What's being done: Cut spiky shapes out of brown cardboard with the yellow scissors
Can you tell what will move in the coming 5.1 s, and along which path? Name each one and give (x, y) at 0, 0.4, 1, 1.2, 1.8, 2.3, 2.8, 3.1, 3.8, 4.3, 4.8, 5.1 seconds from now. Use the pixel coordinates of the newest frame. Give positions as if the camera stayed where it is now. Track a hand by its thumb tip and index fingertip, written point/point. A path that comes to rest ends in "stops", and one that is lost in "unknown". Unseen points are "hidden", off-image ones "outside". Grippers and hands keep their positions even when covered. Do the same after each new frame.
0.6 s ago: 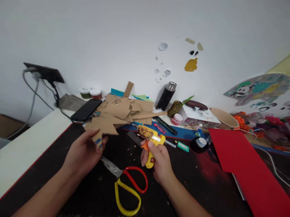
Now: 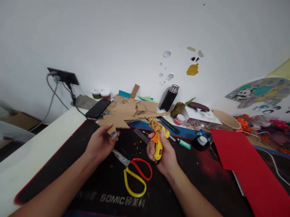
yellow hot glue gun: (159, 132) (159, 134) (158, 135) (160, 135) (160, 137) (159, 137) (163, 135) (160, 137) (154, 141) stops
left hand: (113, 127)/(115, 119) (113, 126)/(114, 121) (112, 129)/(113, 123) (113, 129)/(112, 123) (112, 130)/(112, 122) (113, 130)/(112, 122) (112, 130)/(109, 123) (110, 128)/(107, 125) (110, 126)/(108, 131) (110, 126)/(107, 129) stops
right hand: (160, 133)/(149, 138) (161, 134)/(149, 139) (156, 134)/(147, 143) (156, 135)/(147, 144) (157, 138)/(147, 146) (155, 139)/(144, 145) (158, 134)/(150, 144) (155, 138)/(148, 151) (149, 144)/(144, 159) (148, 144)/(144, 160) (148, 144)/(146, 163) (148, 144)/(145, 160)

